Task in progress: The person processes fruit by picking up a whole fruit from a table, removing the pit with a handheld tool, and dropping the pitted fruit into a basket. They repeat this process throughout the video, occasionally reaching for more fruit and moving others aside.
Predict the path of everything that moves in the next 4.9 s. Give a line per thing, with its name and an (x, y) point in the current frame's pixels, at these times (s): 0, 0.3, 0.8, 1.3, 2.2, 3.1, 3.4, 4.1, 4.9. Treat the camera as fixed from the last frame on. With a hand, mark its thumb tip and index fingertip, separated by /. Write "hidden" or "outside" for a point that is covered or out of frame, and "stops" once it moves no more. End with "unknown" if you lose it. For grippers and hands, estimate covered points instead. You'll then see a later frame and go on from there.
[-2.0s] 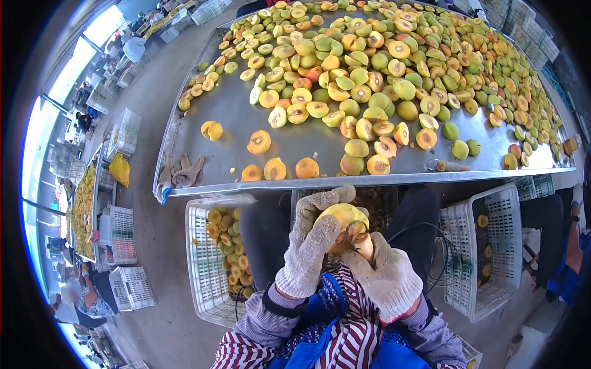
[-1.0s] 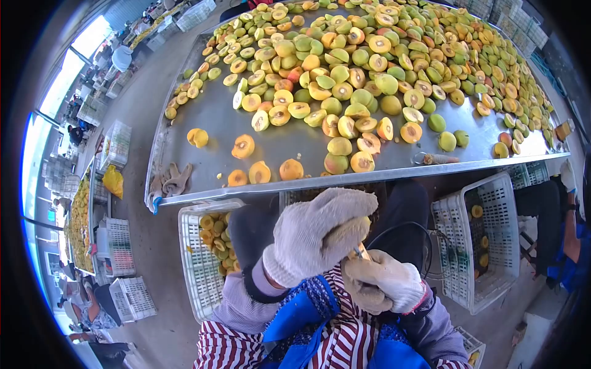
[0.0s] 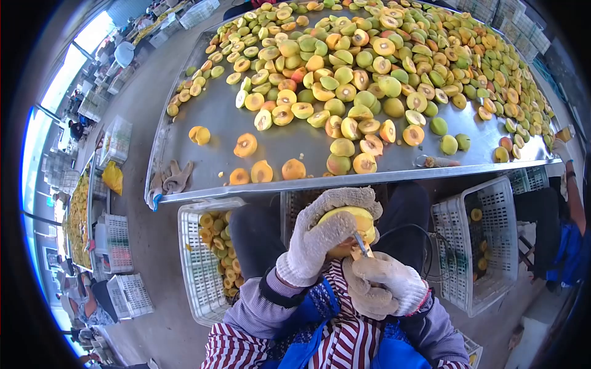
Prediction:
yellow peach half: (349, 226) (352, 228) (354, 226) (357, 224) (341, 222) (341, 224) (341, 238) (341, 226) (310, 230)
pitting tool with light wooden handle: (364, 249) (366, 251) (366, 249) (365, 248) (362, 243) (352, 245) (364, 257) (352, 247) hidden
left hand: (352, 220)/(365, 195) (362, 236)/(362, 201) (366, 228)/(367, 196) (352, 211)/(356, 195) (348, 214)/(359, 196) (333, 206)/(345, 194) (358, 235)/(354, 200) (324, 206)/(345, 194) (320, 236)/(317, 202)
right hand: (354, 268)/(362, 287) (359, 270)/(369, 285) (354, 264)/(364, 286) (348, 262)/(356, 280) (343, 255)/(350, 277) (331, 263)/(337, 276) (347, 269)/(354, 288) (331, 266)/(339, 281) (313, 263)/(320, 241)

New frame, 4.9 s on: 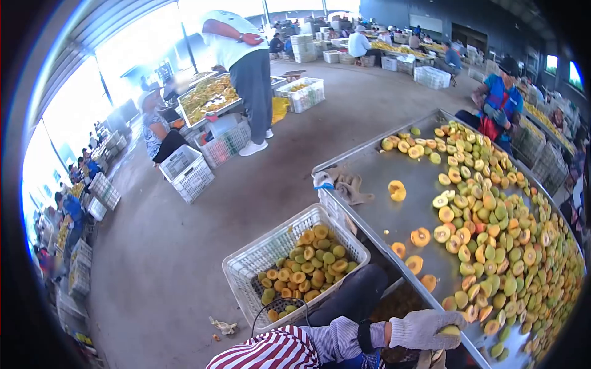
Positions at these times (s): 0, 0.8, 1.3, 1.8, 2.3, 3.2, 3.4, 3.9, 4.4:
yellow peach half: (449, 332) (429, 314) (429, 323) (428, 332) (440, 331) (448, 310) (455, 309) (450, 320) (450, 327)
pitting tool with light wooden handle: hidden hidden hidden (445, 341) (467, 322) (462, 314) stops
pitting tool with dark wrapped handle: (489, 352) (489, 352) (489, 352) (489, 352) (489, 352) (504, 331) (473, 335) (449, 337) (444, 344)
left hand: (455, 339)/(463, 322) (438, 320)/(443, 314) unknown
right hand: (430, 348)/(436, 340) (419, 336)/(431, 328) unknown

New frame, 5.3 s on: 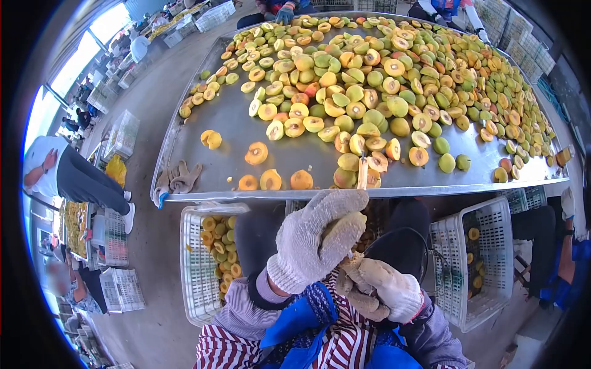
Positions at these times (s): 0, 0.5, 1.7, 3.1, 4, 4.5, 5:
yellow peach half: (344, 232) (328, 214) (221, 228) hidden hidden hidden hidden
pitting tool with light wooden handle: (362, 175) (362, 175) (355, 172) (399, 206) hidden hidden hidden
pitting tool with dark wrapped handle: (352, 260) (356, 273) (434, 180) stops
left hand: (358, 231)/(357, 204) (306, 185)/(330, 180) (228, 235)/(219, 219) (298, 140)/(293, 131) unknown
right hand: (357, 261)/(341, 291) (356, 285)/(345, 296) (351, 176)/(365, 157) (401, 210)/(395, 196) unknown

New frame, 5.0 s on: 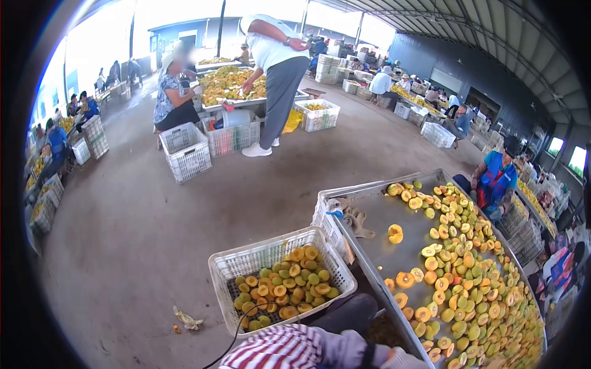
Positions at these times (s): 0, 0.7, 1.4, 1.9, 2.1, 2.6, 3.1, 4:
pitting tool with light wooden handle: hidden (413, 358) (433, 356) (440, 362) (433, 361) (423, 358) (417, 360) hidden
orange-yellow peach half: hidden (425, 332) (415, 347) (416, 355) (424, 345) (424, 337) (431, 347) (443, 347)

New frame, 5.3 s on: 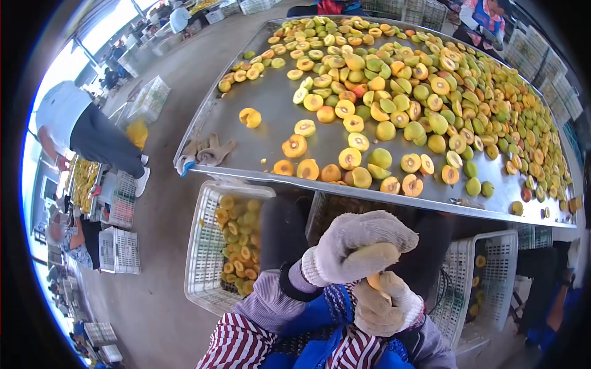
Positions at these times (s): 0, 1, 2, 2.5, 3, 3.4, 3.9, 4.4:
pitting tool with light wooden handle: (375, 280) (367, 231) (382, 234) (392, 235) (375, 245) (377, 253) (387, 263) (392, 270)
orange-yellow peach half: (350, 159) (350, 159) (356, 198) (377, 216) (367, 223) (379, 224) (382, 233) hidden
left hand: (396, 253)/(405, 244) (336, 156)/(328, 142) (359, 193)/(363, 178) (376, 215)/(378, 203) (348, 198)/(369, 195) (368, 213)/(379, 197) (403, 226)/(402, 225) (412, 243)/(412, 229)
right hand: (386, 266)/(392, 301) (362, 243)/(360, 254) (370, 246)/(371, 240) (373, 238)/(386, 224) (361, 258)/(368, 245) (357, 262)/(358, 260) (375, 277)/(377, 291) (388, 279)/(390, 292)

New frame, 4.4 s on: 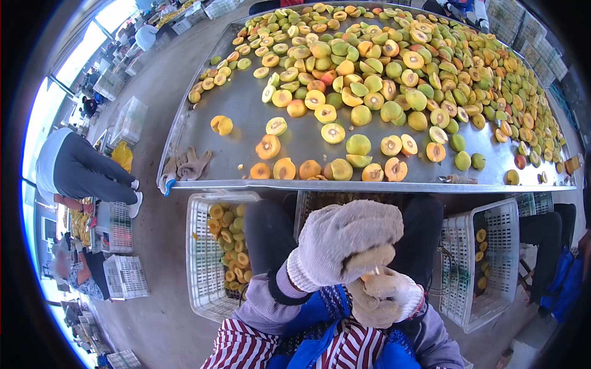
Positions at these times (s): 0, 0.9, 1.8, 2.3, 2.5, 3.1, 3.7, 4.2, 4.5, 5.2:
pitting tool with light wooden handle: (371, 274) (358, 230) (345, 225) (340, 244) (339, 250) (347, 249) (359, 261) (360, 252) (356, 249) (371, 269)
yellow-green peach half: (333, 133) (333, 133) (291, 189) (307, 215) (306, 213) (326, 228) (349, 242) (340, 223) (343, 230) (362, 240)
left hand: (388, 244)/(388, 229) (321, 143)/(314, 134) (291, 179)/(306, 168) (285, 197)/(316, 174) (328, 214)/(316, 176) (295, 198)/(341, 193) (341, 224)/(365, 207) (327, 211)/(343, 192) (314, 213)/(339, 192) (382, 233)/(383, 220)
right hand: (367, 284)/(373, 297) (348, 249)/(346, 256) (330, 242)/(330, 244) (323, 262)/(335, 255) (329, 258)/(346, 249) (331, 266)/(349, 260) (338, 274)/(338, 273) (344, 265)/(351, 257) (338, 264)/(350, 252) (350, 283)/(358, 296)

